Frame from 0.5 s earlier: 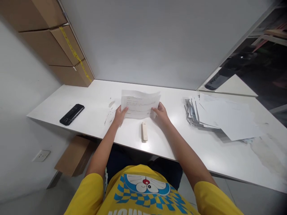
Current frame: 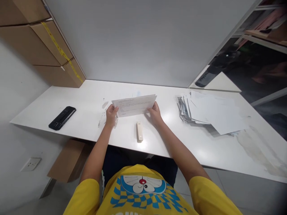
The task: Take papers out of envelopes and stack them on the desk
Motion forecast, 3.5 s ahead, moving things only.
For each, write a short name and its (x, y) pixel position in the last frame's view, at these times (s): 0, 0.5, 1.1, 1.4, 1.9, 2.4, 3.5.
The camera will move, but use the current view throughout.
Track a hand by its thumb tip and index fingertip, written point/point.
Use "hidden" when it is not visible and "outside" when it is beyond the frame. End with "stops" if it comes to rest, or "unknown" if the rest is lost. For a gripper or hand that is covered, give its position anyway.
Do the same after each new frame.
left hand: (118, 107)/(119, 104) (119, 106)/(120, 105) (117, 106)/(117, 103) (117, 106)/(118, 104) (117, 106)/(118, 103) (117, 106)/(118, 103) (111, 106)/(118, 105)
right hand: (148, 108)/(149, 103) (145, 109)/(145, 105) (145, 109)/(145, 107) (145, 109)/(145, 107) (146, 110)/(145, 108) (146, 110)/(145, 108) (153, 107)/(154, 105)

